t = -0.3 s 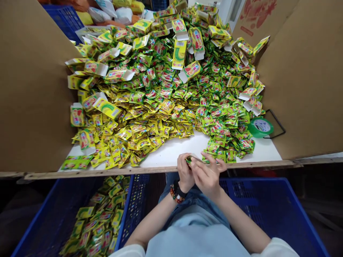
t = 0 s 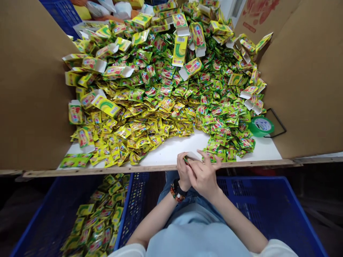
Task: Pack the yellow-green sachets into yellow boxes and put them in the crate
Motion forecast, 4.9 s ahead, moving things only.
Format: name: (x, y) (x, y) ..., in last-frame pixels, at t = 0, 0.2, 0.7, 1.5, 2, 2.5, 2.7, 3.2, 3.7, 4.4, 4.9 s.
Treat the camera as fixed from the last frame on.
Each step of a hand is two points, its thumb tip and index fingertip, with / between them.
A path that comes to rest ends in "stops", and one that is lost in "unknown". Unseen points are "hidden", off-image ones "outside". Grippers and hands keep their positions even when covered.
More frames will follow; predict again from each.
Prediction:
yellow box: (188, 161) (191, 161) (190, 157) (189, 159) (101, 178) hidden hidden hidden hidden hidden hidden
bunch of yellow-green sachets: hidden hidden hidden hidden (210, 149) (210, 148) (204, 150) (209, 150) (218, 148) (194, 146) (206, 147)
left hand: (191, 161)/(191, 154) (197, 162)/(189, 150) (197, 163)/(187, 151) (198, 162)/(191, 149) (108, 170)/(104, 167) (137, 159)/(140, 151) (141, 154)/(143, 150) (194, 157)/(198, 151) (183, 139)/(185, 139) (189, 145)/(192, 139) (106, 121)/(102, 104)
right hand: (190, 168)/(183, 162) (195, 159)/(190, 148) (190, 163)/(188, 155) (190, 166)/(185, 155) (210, 149)/(211, 145) (209, 148)/(208, 147) (203, 151)/(202, 150) (209, 150)/(207, 148) (214, 147)/(214, 146) (194, 145)/(195, 141) (206, 147)/(205, 145)

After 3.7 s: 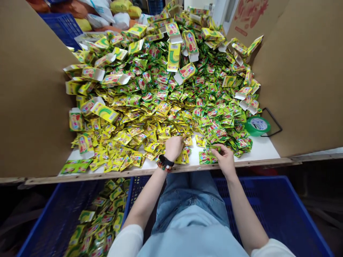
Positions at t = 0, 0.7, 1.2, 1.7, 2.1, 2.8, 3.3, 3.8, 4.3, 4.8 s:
yellow box: (105, 112) (105, 112) (103, 113) (89, 118) (172, 160) (191, 159) (192, 163) stops
bunch of yellow-green sachets: (214, 149) (191, 148) (203, 148) (203, 148) (196, 144) (199, 156) (200, 155) hidden hidden hidden
left hand: (181, 142)/(183, 141) (185, 147)/(189, 141) (106, 127)/(102, 111) (107, 122)/(84, 112) (180, 168)/(168, 156) (189, 163)/(188, 151) (193, 169)/(193, 154) (193, 170)/(192, 155) (196, 165)/(191, 152) (197, 166)/(190, 154)
right hand: (210, 149)/(211, 147) (190, 148)/(192, 144) (202, 149)/(201, 147) (201, 148)/(202, 146) (196, 144)/(198, 139) (202, 153)/(195, 153) (201, 151)/(198, 147) (197, 157)/(192, 157) (193, 160)/(185, 155) (197, 156)/(203, 140)

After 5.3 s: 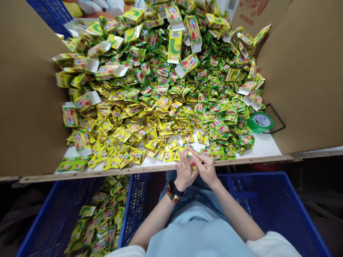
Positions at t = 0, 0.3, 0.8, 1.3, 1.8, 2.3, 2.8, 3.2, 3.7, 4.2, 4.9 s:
yellow box: (111, 71) (111, 71) (111, 71) (111, 71) (111, 71) (111, 71) (111, 71) (111, 71) (98, 65) (178, 142) (190, 150)
bunch of yellow-green sachets: hidden hidden hidden hidden (199, 148) (178, 153) (184, 155) (195, 149) (199, 147) (207, 140) (200, 143)
left hand: (196, 163)/(190, 149) (196, 163)/(190, 150) (197, 163)/(193, 150) (90, 177)/(53, 183) (176, 158)/(172, 151) (174, 155)/(172, 149) (183, 155)/(182, 154) (156, 143)/(157, 142) (108, 64)/(105, 63) (178, 149)/(185, 138) (195, 154)/(191, 137)
right hand: (193, 157)/(188, 148) (192, 162)/(187, 152) (191, 164)/(188, 152) (188, 148)/(187, 141) (198, 150)/(199, 146) (179, 155)/(179, 150) (186, 158)/(182, 155) (193, 150)/(192, 148) (199, 148)/(199, 145) (208, 141)/(210, 137) (199, 144)/(196, 141)

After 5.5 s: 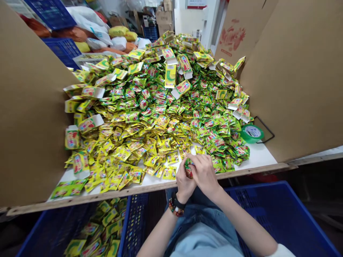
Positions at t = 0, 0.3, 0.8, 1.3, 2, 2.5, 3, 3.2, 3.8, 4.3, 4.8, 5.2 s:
yellow box: (189, 169) (190, 170) (191, 171) (192, 172) (191, 172) (184, 179) hidden hidden hidden hidden hidden hidden
yellow box: (90, 124) (90, 124) (90, 124) (90, 124) (90, 124) (90, 124) (90, 124) (90, 124) (90, 124) (90, 124) (85, 125) (192, 167)
bunch of yellow-green sachets: hidden hidden hidden hidden hidden hidden hidden (205, 166) (191, 162) (196, 169) (199, 162) (200, 155)
left hand: (193, 170)/(188, 159) (196, 172)/(186, 159) (197, 173)/(190, 161) (197, 172)/(189, 160) (195, 172)/(189, 160) (184, 178)/(176, 167) (163, 172)/(161, 171) (186, 166)/(182, 163) (194, 163)/(194, 160) (133, 143)/(133, 143) (98, 132)/(90, 121) (196, 171)/(191, 154)
right hand: (192, 163)/(186, 159) (194, 166)/(188, 163) (190, 168)/(185, 161) (190, 164)/(186, 159) (191, 166)/(185, 158) (191, 176)/(183, 168) (204, 171)/(200, 167) (206, 169)/(201, 166) (194, 166)/(186, 156) (194, 168)/(195, 167) (200, 163)/(200, 160) (205, 158)/(200, 156)

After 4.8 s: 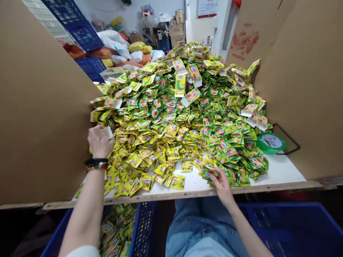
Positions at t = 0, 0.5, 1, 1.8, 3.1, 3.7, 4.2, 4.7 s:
yellow box: (105, 133) (201, 179) (205, 183) (208, 185) (107, 218) hidden hidden hidden
bunch of yellow-green sachets: hidden hidden hidden hidden hidden (218, 165) (211, 175) (211, 178)
left hand: (115, 138)/(110, 129) (206, 182)/(201, 165) unknown
right hand: (211, 174)/(211, 170) (215, 172)/(210, 169) (209, 174)/(201, 166) (206, 181)/(206, 164) (223, 162)/(223, 153) (216, 165)/(217, 163) (209, 173)/(209, 167) (211, 177)/(209, 173)

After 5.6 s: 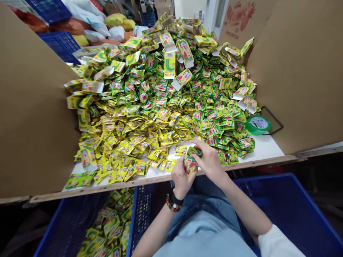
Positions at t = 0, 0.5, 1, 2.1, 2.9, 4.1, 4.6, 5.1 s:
yellow box: (190, 164) (187, 168) (185, 168) (188, 166) (88, 210) hidden hidden hidden
yellow box: (88, 158) (88, 158) (88, 158) (88, 158) (88, 158) (85, 159) (146, 153) (187, 166)
bunch of yellow-green sachets: (195, 152) (187, 164) hidden hidden hidden hidden hidden hidden
bunch of yellow-green sachets: hidden hidden hidden hidden hidden (199, 157) (184, 173) (203, 158)
right hand: (194, 152)/(187, 146) (195, 171)/(189, 170) (192, 172)/(184, 168) (189, 171)/(184, 161) (205, 158)/(203, 154) (198, 158)/(195, 155) (184, 174)/(182, 172) (200, 160)/(199, 154)

